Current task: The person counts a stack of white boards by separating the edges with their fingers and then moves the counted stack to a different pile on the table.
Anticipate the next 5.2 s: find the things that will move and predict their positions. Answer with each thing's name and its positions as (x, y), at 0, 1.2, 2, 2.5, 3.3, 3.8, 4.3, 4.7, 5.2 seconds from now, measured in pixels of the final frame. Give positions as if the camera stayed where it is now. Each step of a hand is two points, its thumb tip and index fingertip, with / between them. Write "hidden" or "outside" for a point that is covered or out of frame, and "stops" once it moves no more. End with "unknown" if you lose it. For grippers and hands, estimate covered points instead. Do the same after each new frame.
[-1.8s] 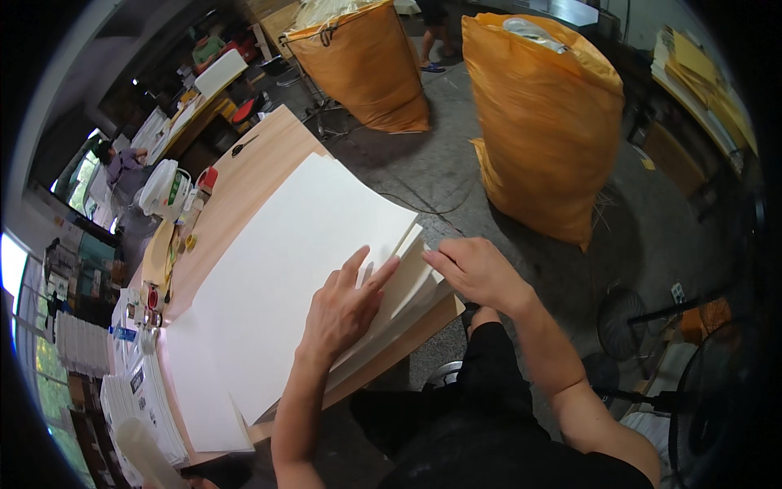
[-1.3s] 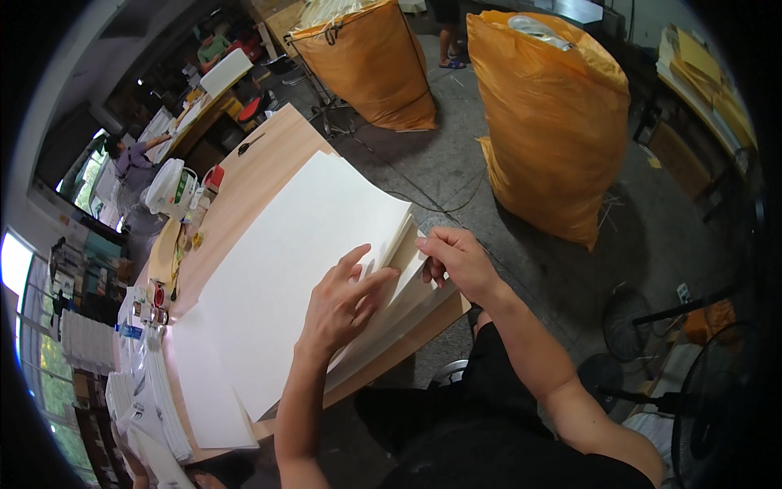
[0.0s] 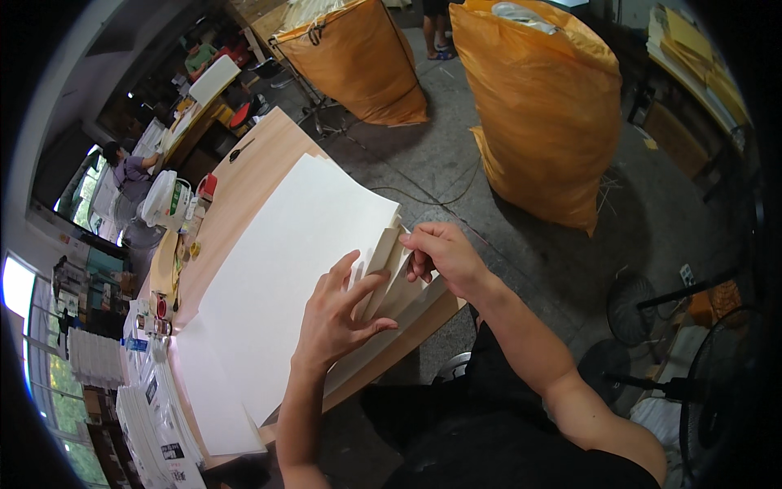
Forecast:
left hand: (386, 313)/(384, 277) (368, 299)/(378, 273) (370, 299)/(378, 272) (384, 311)/(380, 275) (384, 297)/(374, 251) (391, 293)/(376, 257) (384, 301)/(363, 261) (377, 291)/(366, 249) (378, 301)/(380, 271)
right hand: (402, 235)/(416, 255) (400, 237)/(414, 257) (401, 242)/(415, 261) (406, 233)/(416, 256) (409, 306)/(396, 286) (409, 304)/(397, 285) (412, 295)/(403, 279) (428, 267)/(451, 267) (403, 246)/(418, 262)

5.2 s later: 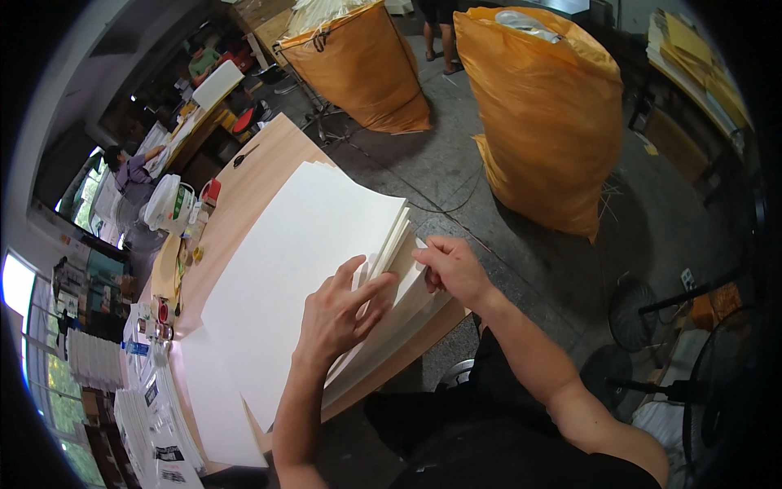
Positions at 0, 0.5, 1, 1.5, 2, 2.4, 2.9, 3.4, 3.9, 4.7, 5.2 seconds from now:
stack of white boards: (295, 280) (310, 275) (310, 277) (315, 276) (314, 276) (316, 276) (315, 279) (320, 274) (294, 292) (241, 338) (186, 413)
left hand: (387, 307)/(391, 277) (394, 317)/(392, 278) (376, 309)/(396, 282) (389, 318)/(393, 282) (389, 316)/(394, 282) (387, 312)/(397, 278) (376, 305)/(398, 275) (394, 321)/(396, 284) (401, 341)/(404, 313) (248, 380)/(262, 366) (259, 462)/(252, 450)
right hand: (413, 252)/(428, 269) (412, 250)/(428, 268) (414, 251)/(428, 269) (419, 244)/(428, 267) (414, 243)/(422, 265) (426, 239)/(431, 266) (415, 251)/(425, 270) (427, 245)/(430, 264) (403, 279)/(384, 277) (412, 255)/(406, 243) (236, 323)/(235, 304)

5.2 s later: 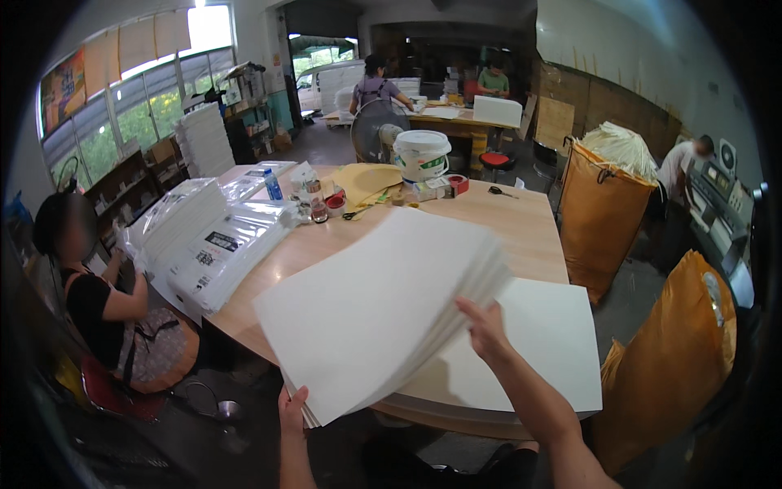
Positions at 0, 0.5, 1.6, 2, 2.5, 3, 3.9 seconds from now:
stack of white boards: (376, 312) (318, 310) (479, 346) stops
stack of white boards: (513, 345) (513, 345) (593, 355) (595, 354) stops
left hand: (308, 386)/(307, 370) (282, 374)/(282, 364) (553, 407)/(562, 387) (550, 403)/(562, 378) (549, 412)/(561, 388) (554, 408)/(569, 388) (546, 406)/(568, 383)
right hand: (461, 301)/(468, 288) (441, 289)/(443, 276) (602, 374)/(595, 390) (610, 369)/(600, 386) (606, 369)/(599, 385) (606, 368)/(602, 385) (602, 396)/(601, 406)

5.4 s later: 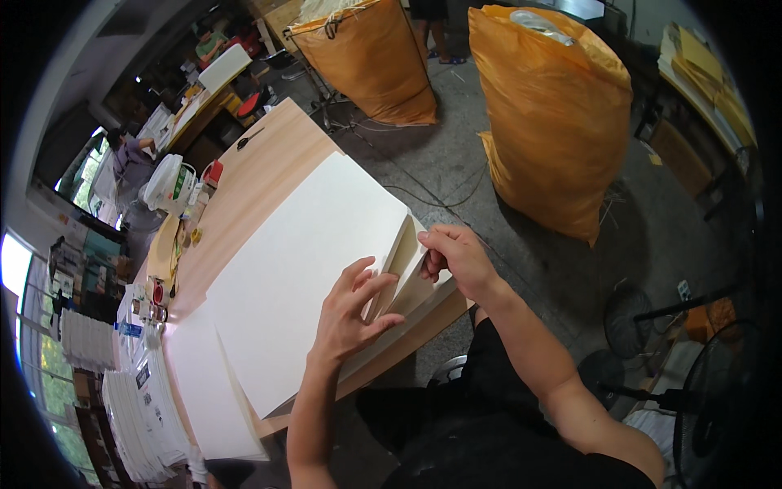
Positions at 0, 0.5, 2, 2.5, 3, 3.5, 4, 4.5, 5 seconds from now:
left hand: (393, 306)/(392, 278) (387, 304)/(394, 273) (387, 302)/(392, 276) (392, 314)/(391, 278) (399, 312)/(417, 279) (397, 296)/(387, 256) (381, 286)/(400, 265) (399, 310)/(399, 269) (383, 298)/(401, 271)
right hand: (422, 233)/(432, 256) (439, 221)/(443, 252) (420, 242)/(429, 260) (424, 232)/(429, 255) (424, 314)/(415, 294) (450, 270)/(469, 266) (420, 241)/(432, 261) (424, 236)/(433, 260) (423, 244)/(432, 263)

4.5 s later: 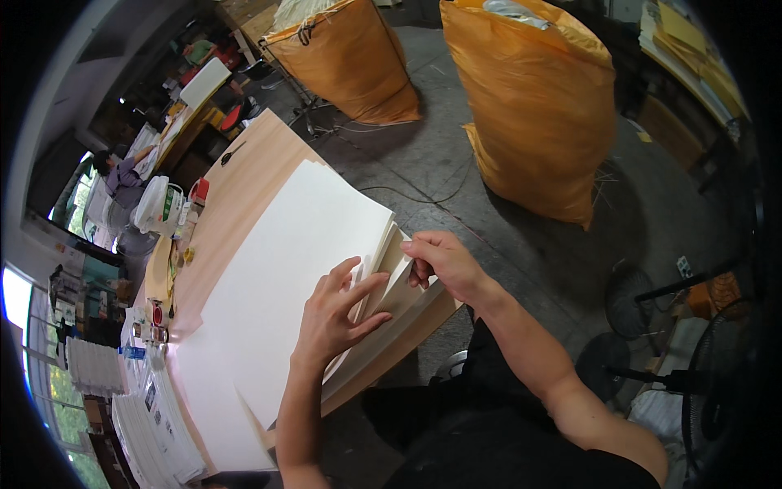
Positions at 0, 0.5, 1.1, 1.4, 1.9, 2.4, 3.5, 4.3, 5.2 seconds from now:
left hand: (386, 316)/(382, 276) (369, 305)/(384, 277) (373, 304)/(382, 279) (383, 314)/(384, 282) (375, 308)/(383, 278) (381, 317)/(382, 281) (382, 297)/(372, 252) (392, 318)/(392, 275) (374, 302)/(389, 279)
right hand: (404, 241)/(416, 264) (404, 249)/(416, 267) (404, 250)/(417, 267) (404, 239)/(414, 261) (405, 246)/(418, 267) (412, 241)/(421, 261) (422, 268)/(444, 266) (409, 243)/(419, 264) (409, 248)/(419, 266)

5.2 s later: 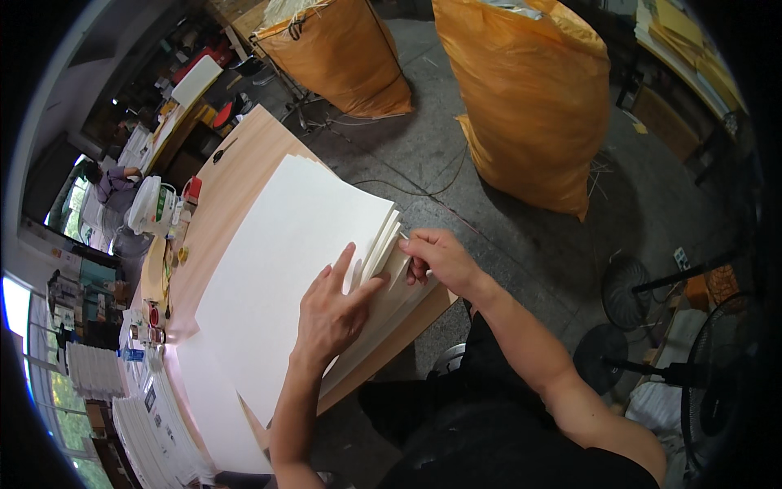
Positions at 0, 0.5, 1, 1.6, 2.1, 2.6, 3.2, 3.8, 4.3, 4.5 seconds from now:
stack of white boards: (285, 274) (286, 275) (286, 276) (285, 276) (285, 278) (283, 292) (270, 301) (203, 375) (220, 399) (221, 395)
left hand: (367, 299)/(382, 275) (381, 310)/(382, 278) (375, 305)/(380, 276) (367, 300)/(379, 272) (380, 311)/(380, 274) (365, 360)/(372, 344) (231, 390)/(252, 372) (251, 455)/(241, 445) (260, 452)/(255, 445) (256, 461)/(255, 452)
right hand: (401, 243)/(412, 261) (403, 238)/(412, 260) (400, 238)/(407, 260) (399, 242)/(408, 261) (432, 251)/(430, 259) (388, 268)/(369, 261) (398, 249)/(385, 243) (224, 306)/(224, 286) (188, 326)/(191, 305) (280, 270)/(274, 254)

